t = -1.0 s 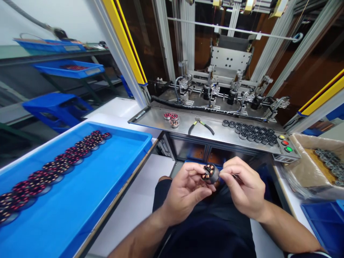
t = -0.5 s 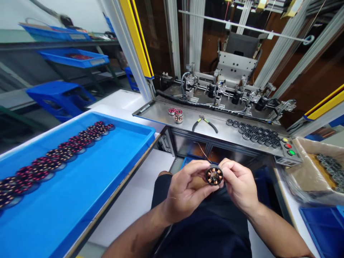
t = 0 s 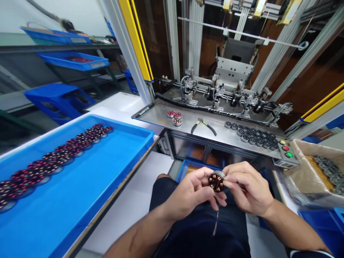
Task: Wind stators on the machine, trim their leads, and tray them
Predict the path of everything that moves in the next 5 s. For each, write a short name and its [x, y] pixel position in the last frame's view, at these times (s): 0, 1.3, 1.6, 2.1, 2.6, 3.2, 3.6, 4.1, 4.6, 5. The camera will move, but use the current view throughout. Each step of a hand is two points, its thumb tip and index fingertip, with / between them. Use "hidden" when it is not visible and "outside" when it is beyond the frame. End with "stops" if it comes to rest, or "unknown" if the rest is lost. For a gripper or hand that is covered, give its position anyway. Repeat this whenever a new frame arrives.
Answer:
copper-wound stator: [217, 181] [218, 173] [218, 173] [220, 164] [222, 184] [221, 186] [220, 171] [214, 160] [218, 162] [226, 172]
left hand: [213, 187]/[219, 180] [216, 177]/[222, 172] [199, 177]/[204, 158] [216, 174]/[216, 161] [216, 166]/[229, 188] [212, 161]/[234, 186] [220, 182]/[217, 161] [215, 176]/[210, 160] [217, 178]/[216, 162] [222, 186]/[218, 157]
right hand: [227, 181]/[224, 183] [231, 174]/[227, 178] [230, 167]/[229, 173] [234, 166]/[231, 172] [237, 176]/[233, 182] [234, 172]/[231, 180] [236, 167]/[235, 174] [230, 162]/[231, 176] [237, 165]/[213, 173] [222, 183]/[226, 165]

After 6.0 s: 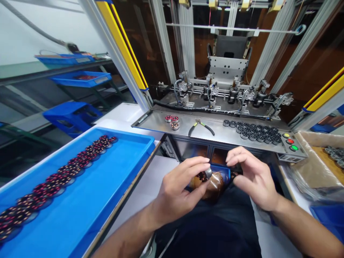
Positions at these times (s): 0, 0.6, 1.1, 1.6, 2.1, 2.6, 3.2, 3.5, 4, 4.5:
copper-wound stator: [205, 174] [197, 180] [176, 175] [159, 174] [166, 170] [192, 169] [189, 170] [187, 172] [186, 176] [187, 178]
green-handled wire cutters: [200, 125] [200, 125] [200, 125] [200, 125] [217, 163] [215, 192] [211, 192] [211, 196] [208, 197] [211, 195]
left hand: [206, 182]/[213, 169] [199, 187]/[205, 175] [180, 184]/[180, 167] [158, 176]/[161, 165] [167, 171]/[169, 161] [197, 177]/[194, 160] [194, 178]/[191, 161] [187, 177]/[188, 165] [185, 180]/[188, 172] [187, 187]/[183, 169]
right hand: [226, 179]/[225, 172] [213, 186]/[215, 174] [197, 143]/[200, 139] [197, 134]/[201, 125] [221, 175]/[212, 161] [213, 210]/[208, 181] [213, 204]/[201, 182] [214, 206]/[203, 182] [211, 209]/[199, 182] [212, 206]/[202, 180]

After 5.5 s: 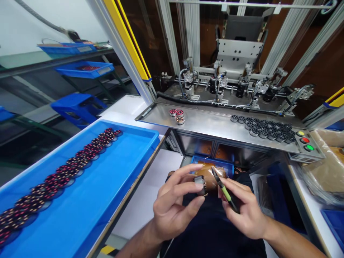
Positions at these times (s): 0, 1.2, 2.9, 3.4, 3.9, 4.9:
copper-wound stator: [200, 185] [200, 182] outside outside hidden hidden
green-handled wire cutters: [224, 190] [227, 208] hidden hidden [209, 116] [207, 118]
left hand: [200, 196]/[203, 189] [194, 189]/[193, 183] outside outside unknown
right hand: [226, 202]/[216, 179] [241, 236]/[226, 199] unknown

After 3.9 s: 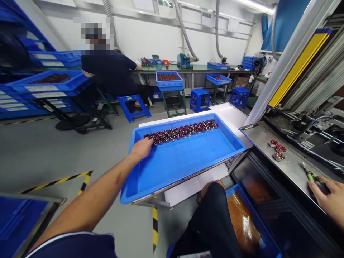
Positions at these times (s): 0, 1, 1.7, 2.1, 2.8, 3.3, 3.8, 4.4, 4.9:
green-handled wire cutters: [313, 178] [312, 178] [311, 179] [310, 178] [311, 178] [307, 177] [308, 177] [343, 197] [343, 197]
red-wound stator: [273, 143] [273, 143] [273, 143] [273, 143] [273, 143] [273, 143] [268, 136] outside outside
right hand: [310, 182]/[316, 181] [310, 182]/[315, 179] [311, 182]/[314, 179] [310, 182]/[314, 179] [310, 182]/[312, 178] [308, 183]/[311, 178] [305, 181]/[311, 179] outside unknown

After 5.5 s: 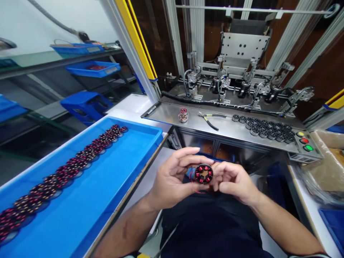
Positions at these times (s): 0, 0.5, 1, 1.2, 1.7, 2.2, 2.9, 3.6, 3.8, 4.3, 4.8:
red-wound stator: [204, 174] [198, 166] [206, 179] [204, 178] [209, 179] [208, 174] [205, 177] [200, 175] [199, 175] [201, 177] [204, 179]
left hand: [208, 188]/[198, 152] [200, 177]/[194, 147] [214, 196]/[203, 155] [210, 192]/[198, 152] [209, 191]/[202, 159] [208, 195]/[212, 164] [211, 185]/[207, 168] [208, 184]/[203, 164] [207, 183]/[202, 164] [207, 186]/[207, 165] [210, 189]/[211, 170]
right hand: [219, 191]/[214, 177] [216, 207]/[213, 205] [212, 177]/[219, 186] [215, 189]/[220, 198] [213, 184]/[224, 180] [221, 175]/[223, 182] [219, 170]/[217, 178] [212, 178]/[214, 171] [211, 178]/[213, 184] [216, 178]/[215, 183] [219, 183]/[216, 184]

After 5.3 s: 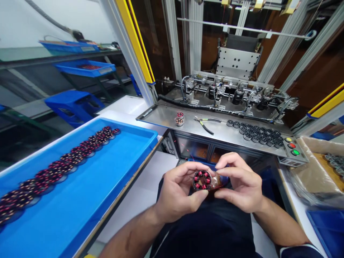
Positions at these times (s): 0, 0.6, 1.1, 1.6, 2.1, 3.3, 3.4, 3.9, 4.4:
red-wound stator: [202, 181] [205, 178] [202, 172] [205, 167] [205, 171] [214, 177] [215, 177] [210, 175] [209, 167]
left hand: [212, 192]/[211, 172] [214, 194]/[210, 168] [212, 185]/[199, 165] [196, 175]/[208, 163] [186, 185]/[191, 173] [210, 186]/[215, 171] [212, 187]/[216, 171] [193, 188]/[194, 160] [206, 176]/[214, 161]
right hand: [214, 197]/[215, 174] [217, 188]/[214, 185] [215, 175]/[211, 179] [216, 168]/[213, 172] [216, 167]/[215, 174] [224, 186]/[226, 165] [225, 190]/[224, 167] [220, 172]/[218, 177] [220, 167]/[219, 173]

